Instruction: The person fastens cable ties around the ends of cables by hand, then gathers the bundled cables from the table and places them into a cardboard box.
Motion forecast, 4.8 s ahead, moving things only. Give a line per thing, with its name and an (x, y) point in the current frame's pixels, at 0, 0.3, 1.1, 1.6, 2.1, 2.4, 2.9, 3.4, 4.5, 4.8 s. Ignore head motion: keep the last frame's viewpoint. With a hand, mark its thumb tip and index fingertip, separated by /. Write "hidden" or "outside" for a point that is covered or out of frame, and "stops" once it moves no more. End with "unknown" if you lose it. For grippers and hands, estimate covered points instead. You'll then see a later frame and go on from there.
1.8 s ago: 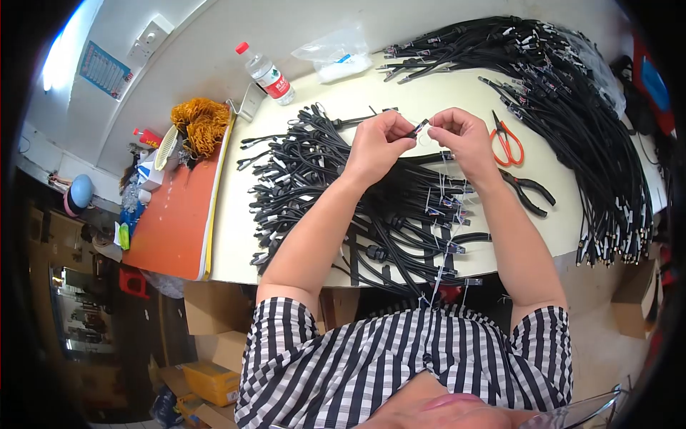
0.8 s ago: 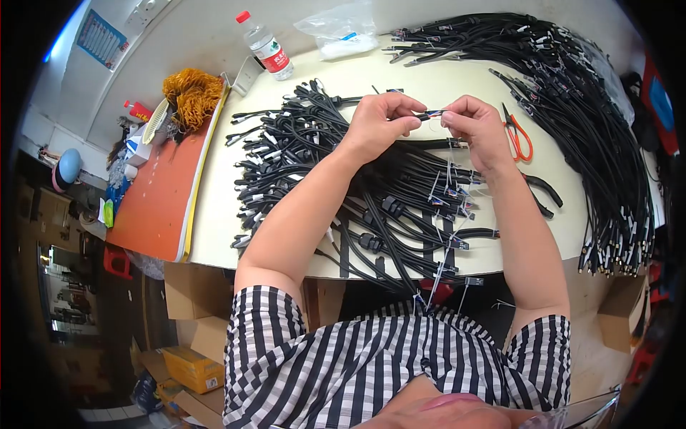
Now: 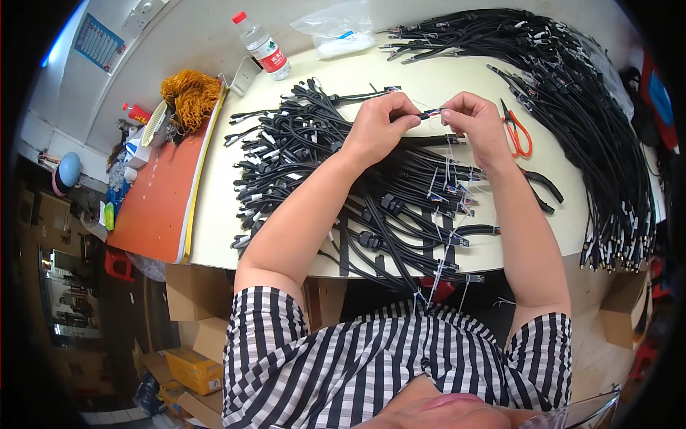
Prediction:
white cable tie: (433, 121) (432, 123) (432, 117) (430, 119) (435, 118) (433, 120) (429, 117) (428, 117) (425, 106) (421, 112)
right hand: (442, 113)/(442, 111) (440, 116)/(441, 114) (441, 110)/(443, 109) (438, 115)/(440, 115) (442, 111)/(445, 111) (439, 114)/(442, 114) (436, 116)/(439, 115) (434, 118)/(437, 117) (437, 110)/(438, 109) (429, 117)/(429, 114)

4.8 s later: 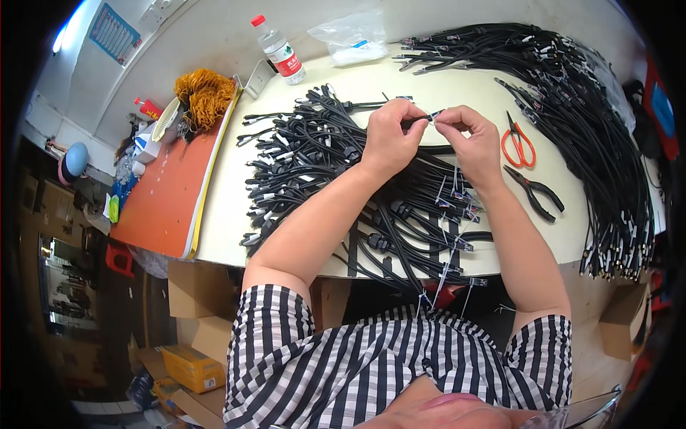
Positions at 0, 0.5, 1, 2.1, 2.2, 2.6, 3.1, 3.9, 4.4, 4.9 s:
black cable with connector: (427, 119) (423, 117) (424, 133) (437, 141) (437, 140) (431, 136) (429, 126) (429, 130) (429, 129) (425, 139)
white cable tie: (432, 121) (427, 124) (436, 124) (449, 131) (448, 122) (442, 124) (439, 121) (435, 125) (438, 121) (441, 122)
left hand: (425, 122)/(420, 118) (421, 120)/(415, 118) (431, 135)/(425, 131) (442, 145)/(437, 140) (440, 146)/(437, 141) (438, 140)/(434, 136) (432, 130)/(433, 123) (433, 132)/(432, 130) (429, 130)/(425, 128) (438, 142)/(430, 139)
right hand: (439, 126)/(439, 124) (433, 132)/(435, 130) (444, 126)/(448, 125) (451, 113)/(450, 110) (452, 110)/(450, 110) (449, 130)/(448, 128) (451, 131)/(446, 122) (444, 136)/(438, 126) (448, 123)/(441, 114) (444, 129)/(445, 130)

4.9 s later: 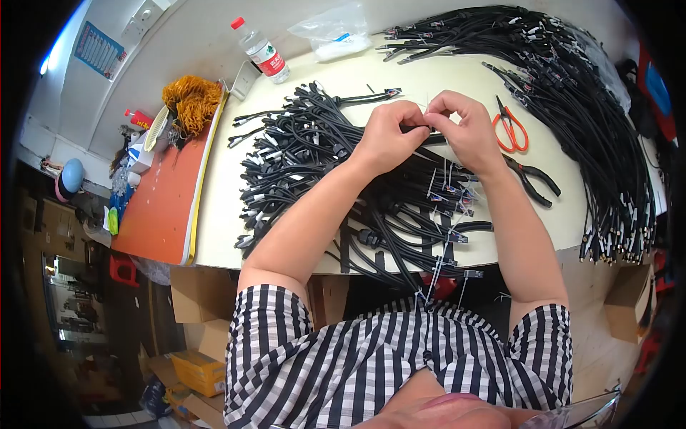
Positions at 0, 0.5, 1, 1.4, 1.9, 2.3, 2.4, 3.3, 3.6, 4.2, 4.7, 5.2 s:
black cable with connector: (412, 129) (419, 127) (418, 125) (419, 130) (410, 118) (409, 115) (410, 115) (285, 74) (420, 100) (434, 113) (417, 107) (406, 110)
white cable tie: (427, 110) (435, 110) (440, 115) (437, 118) (427, 102) (421, 110) (421, 111) (175, 19) (418, 65) (417, 82) (394, 98) (392, 93)
left hand: (424, 131)/(417, 129) (428, 131)/(426, 126) (435, 132)/(435, 118) (433, 137)/(433, 130) (423, 126)/(420, 114) (420, 120)/(417, 108) (420, 121)/(417, 108) outside (430, 77)/(431, 69) (403, 69)/(428, 82) (385, 86)/(397, 91) (387, 97)/(391, 95)
right hand: (430, 118)/(431, 118) (433, 106)/(434, 106) (441, 99)/(440, 104) (437, 103)/(438, 109) (443, 95)/(438, 96) (439, 114)/(437, 108) (440, 114)/(437, 107) (449, 98)/(440, 90) (431, 107)/(438, 100) (436, 103)/(432, 107) (429, 117)/(435, 109) (423, 124)/(420, 113)

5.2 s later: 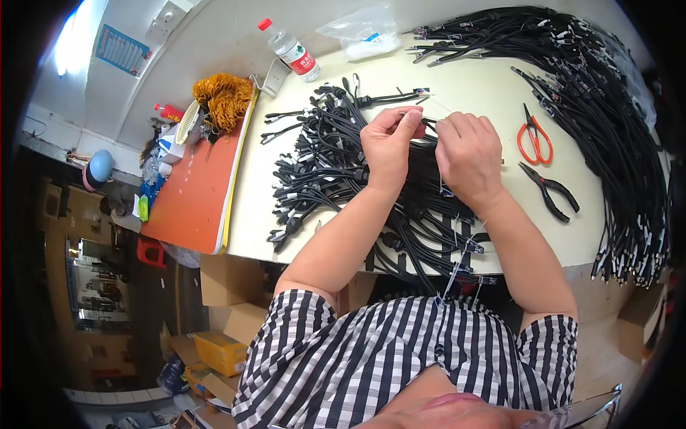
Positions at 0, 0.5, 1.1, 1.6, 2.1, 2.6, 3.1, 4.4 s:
black cable with connector: (431, 123) (435, 126) (433, 143) (433, 142) (432, 139) (435, 145) (431, 142) (429, 140)
white cable tie: (418, 106) (421, 119) (425, 138) (429, 139) (426, 134) (438, 140) (428, 138) (428, 136)
left hand: (413, 110)/(418, 107) (414, 116)/(419, 112) (425, 144)/(428, 133) (429, 145)/(430, 137) (425, 142)/(426, 130) (430, 146)/(433, 138) (423, 140)/(424, 135) (424, 142)/(423, 133)

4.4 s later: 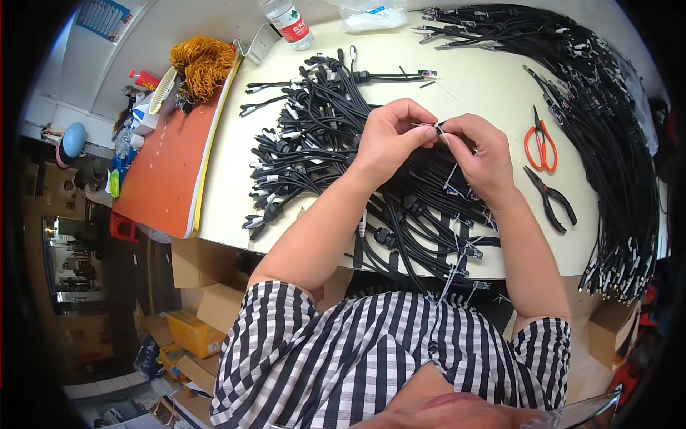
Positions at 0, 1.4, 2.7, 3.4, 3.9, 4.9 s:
black cable with connector: (439, 131) (444, 127) (451, 108) (489, 109) (461, 114) (464, 139)
white cable tie: (438, 127) (431, 148) (427, 125) (485, 101) (476, 96) (489, 127)
left hand: (434, 132)/(433, 122) (433, 132)/(435, 117) (450, 117)/(449, 95) (480, 116)/(482, 107) (467, 119)/(468, 108) (481, 147)/(482, 135)
right hand: (449, 135)/(448, 131) (449, 131)/(442, 128) (457, 117)/(450, 99) (508, 107)/(504, 93) (488, 118)/(485, 108) (488, 112)/(490, 126)

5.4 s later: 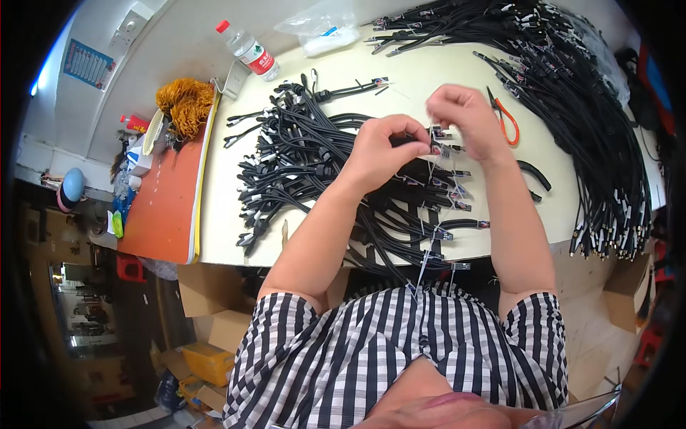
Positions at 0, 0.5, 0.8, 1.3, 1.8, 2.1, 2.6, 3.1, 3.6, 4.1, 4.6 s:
white cable tie: hidden hidden hidden hidden (411, 119) (411, 106) (397, 114) (402, 112) stops
left hand: (420, 146)/(420, 139) (422, 158)/(429, 160) (376, 105)/(384, 101) (336, 89)/(338, 78) (411, 98)/(419, 99) (409, 110)/(407, 108) (384, 99)/(383, 94) (395, 105)/(396, 100) (399, 108)/(399, 104) (398, 110)/(399, 107) (399, 112)/(403, 113)
right hand: (431, 103)/(432, 111) (473, 108)/(474, 107) (473, 110)/(475, 112) (469, 112)/(475, 112) (420, 110)/(418, 107) (423, 112)/(422, 104) (408, 120)/(404, 120) (404, 120)/(408, 127) (406, 118)/(410, 126) (407, 110)/(409, 118) (408, 114)/(409, 119)

